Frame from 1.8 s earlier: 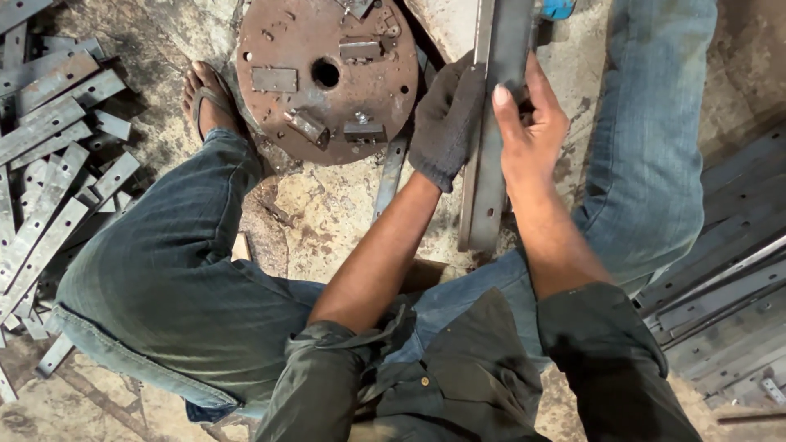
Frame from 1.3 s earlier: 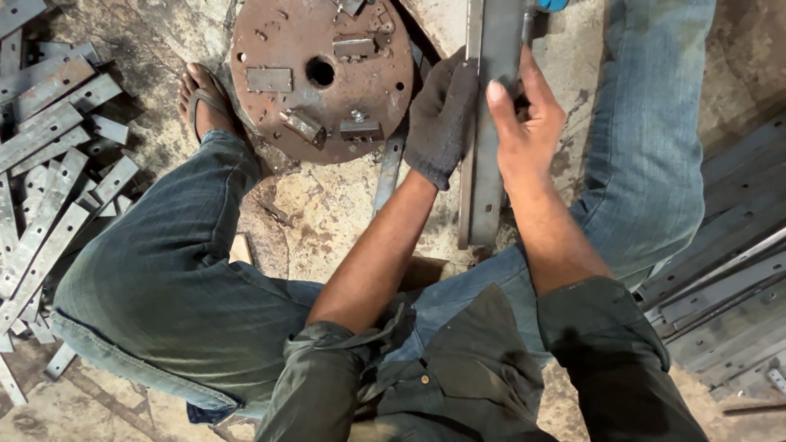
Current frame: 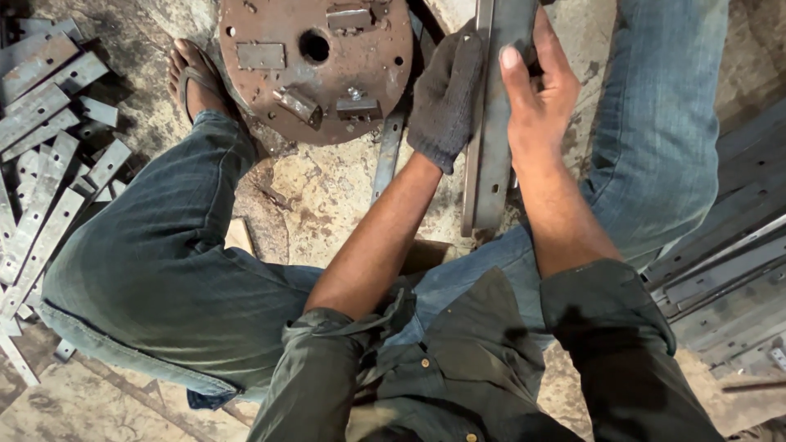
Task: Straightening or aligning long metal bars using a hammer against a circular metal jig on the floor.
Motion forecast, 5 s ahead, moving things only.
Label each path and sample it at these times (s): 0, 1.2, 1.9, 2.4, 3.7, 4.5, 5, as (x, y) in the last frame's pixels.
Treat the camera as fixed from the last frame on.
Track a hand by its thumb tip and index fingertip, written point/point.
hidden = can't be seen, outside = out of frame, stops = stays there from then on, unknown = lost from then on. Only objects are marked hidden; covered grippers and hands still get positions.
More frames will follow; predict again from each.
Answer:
flat steel bar with holes: (501, 92) (498, 106) (498, 115) (500, 106) (474, 101) (375, 58) (376, 67)
narrow steel straightedge bar: (478, 96) (474, 115) (477, 121) (478, 114) (426, 127) (384, 140) (384, 140)
blue-headed hammer with metal handle: outside outside outside outside outside outside (448, 41)
left hand: (474, 48)/(477, 24) (470, 55)/(468, 36) (471, 53)/(476, 44) (473, 50)/(476, 37) (434, 140)/(422, 140) (382, 128)/(368, 133) (382, 129)/(381, 135)
right hand: (507, 54)/(537, 6) (513, 52)/(527, 17) (509, 57)/(510, 48) (517, 57)/(527, 29) (482, 67)/(509, 21) (376, 57)/(388, 49) (496, 61)/(531, 29)

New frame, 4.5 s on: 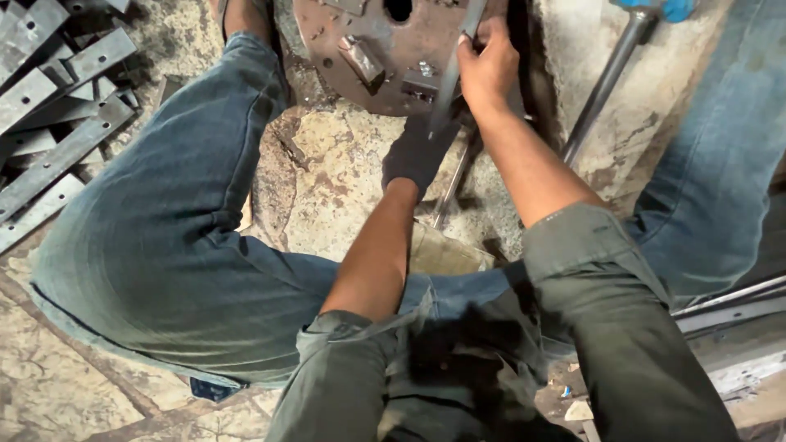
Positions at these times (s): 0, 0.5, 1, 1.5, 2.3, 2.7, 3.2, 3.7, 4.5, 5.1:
flat steel bar with holes: (464, 39) (457, 47) (452, 48) (451, 56) (448, 41) (448, 75) (451, 36) (451, 47) (453, 40) (449, 39)
blue-headed hammer with metal handle: (610, 76) (614, 78) (611, 74) (506, 80) (557, 111) (506, 94) (526, 87) (506, 75) (586, 80) (581, 44)
left hand: (451, 121)/(425, 117) (441, 117)/(431, 121) (447, 97)/(436, 109) (451, 89)/(432, 104) (434, 120)/(425, 137) (438, 121)/(429, 136) (446, 85)/(434, 92) (445, 68)/(437, 75) (425, 122)/(425, 127) (428, 118)/(426, 125)
right hand: (463, 36)/(479, 33) (577, 84)/(630, 67) (599, 86)/(593, 93) (501, 102)/(515, 116) (526, 144)/(539, 141) (496, 127)/(512, 124) (520, 121)/(534, 131) (500, 103)/(520, 113) (542, 99)/(553, 92) (552, 67)/(556, 62)

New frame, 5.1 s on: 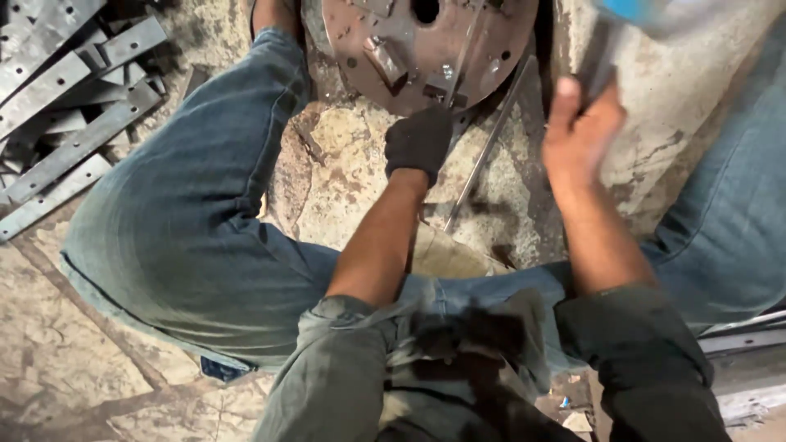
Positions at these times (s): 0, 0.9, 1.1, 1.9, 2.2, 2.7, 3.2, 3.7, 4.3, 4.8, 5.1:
flat steel bar with holes: (469, 37) (466, 54) (467, 51) (461, 63) (462, 62) (452, 70) (459, 46) (471, 32) (465, 53) (455, 52) (453, 64)
blue-headed hammer with metal handle: (602, 52) (560, 87) (559, 108) (524, 90) (551, 102) (538, 99) (558, 96) (548, 121) (538, 88) (538, 91) (518, 84)
left hand: (441, 114)/(438, 122) (431, 137)/(430, 143) (441, 118)/(438, 123) (432, 130)/(430, 138) (429, 149)/(425, 154) (418, 160)/(415, 164) (428, 125)/(426, 131) (460, 87)/(448, 90) (432, 131)/(429, 138) (421, 147)/(417, 151) (416, 153)/(412, 156)
right hand: (569, 73)/(574, 69) (535, 121)/(550, 131) (537, 127)/(548, 131) (512, 120)/(529, 124) (531, 120)/(549, 117) (522, 109)/(540, 108) (533, 110)/(547, 109) (513, 144)/(529, 131) (525, 116)/(543, 117) (518, 108)/(541, 97) (498, 114)/(523, 119)

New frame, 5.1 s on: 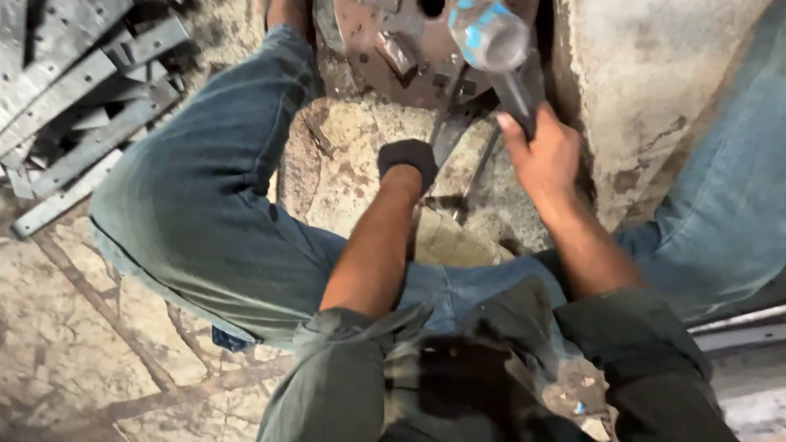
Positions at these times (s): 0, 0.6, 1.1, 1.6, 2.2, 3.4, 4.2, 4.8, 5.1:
flat steel bar with holes: (458, 76) (494, 44) (530, 42) (584, 100) (589, 113) (606, 131) (619, 136) (625, 132) (627, 130)
narrow steel straightedge bar: (490, 145) (490, 145) (490, 145) (490, 145) (499, 135) (571, 130) (577, 134) (580, 126) (581, 124)
blue-headed hammer with metal handle: (516, 86) (552, 77) (677, 88) (705, 102) stops
left hand: (425, 161)/(421, 164) (450, 147)/(446, 153) (507, 130)/(497, 120) (566, 146)/(561, 156) (492, 163)/(481, 153) (608, 68)/(614, 48) (617, 74)/(622, 53) (619, 65)/(624, 44) (622, 65)/(625, 45)
right hand: (500, 119)/(525, 123) (531, 112)/(547, 126) (644, 105)/(661, 116) (596, 78)/(563, 72) (598, 92)/(597, 96) (611, 125)/(647, 89) (624, 127)/(663, 83) (628, 122)/(669, 76) (631, 122)/(671, 76)

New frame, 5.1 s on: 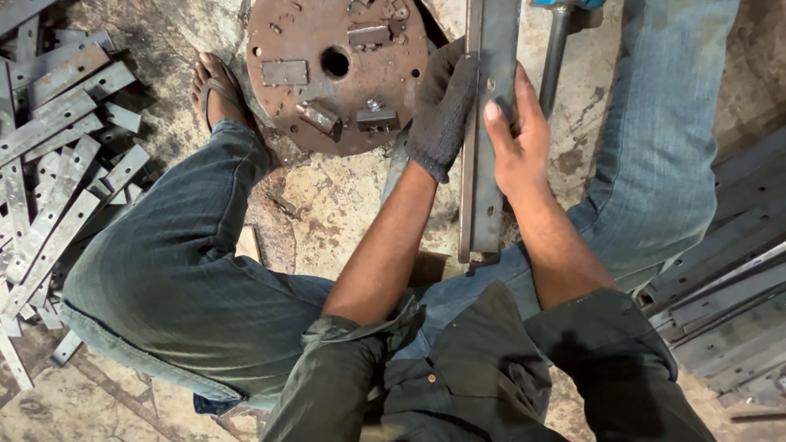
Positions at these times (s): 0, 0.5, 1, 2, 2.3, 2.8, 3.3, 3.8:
flat steel bar with holes: (494, 113) (520, 109) (499, 108) (491, 121) stops
left hand: (471, 64)/(473, 47) (462, 53)/(476, 31) (451, 58)/(460, 41) (468, 66)/(472, 50) (465, 65)/(469, 45) (465, 64)/(469, 47) (468, 67)/(471, 51) (472, 68)/(477, 50)
right hand: (488, 107)/(510, 58) (545, 102)/(519, 70) (493, 101)/(508, 78) (487, 105)/(507, 71) (485, 108)/(502, 74) (486, 107)/(503, 72) stops

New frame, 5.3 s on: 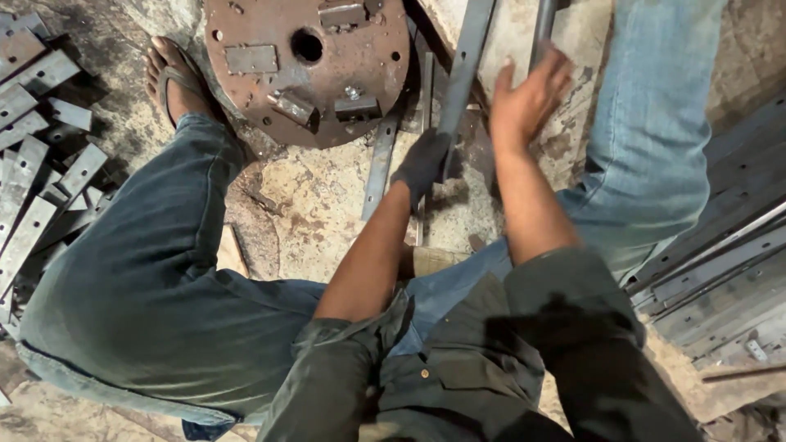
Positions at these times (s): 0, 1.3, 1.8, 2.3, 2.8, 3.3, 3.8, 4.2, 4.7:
flat steel bar with holes: (467, 59) (475, 45) (467, 57) (474, 54) (475, 52) (470, 61) (476, 63) (486, 44) (577, 81)
blue-headed hammer with metal handle: (540, 43) (596, 43) (545, 37) (557, 44) (546, 43) (521, 30) (544, 38) (551, 52) (591, 12)
left hand: (450, 131)/(458, 141) (453, 105)/(454, 129) (444, 127)/(447, 153) (441, 130)/(441, 154) (448, 117)/(449, 146) (446, 141)/(448, 170) (447, 139)/(448, 168) (462, 102)/(482, 130) (524, 96)/(537, 147)
right hand: (504, 67)/(536, 44) (558, 97)/(540, 116) (525, 83)/(516, 102) (534, 95)/(515, 108) (529, 101)/(515, 126) (511, 79)/(515, 103) (525, 75)/(523, 105) (528, 94)/(556, 88) (570, 77)/(582, 37)

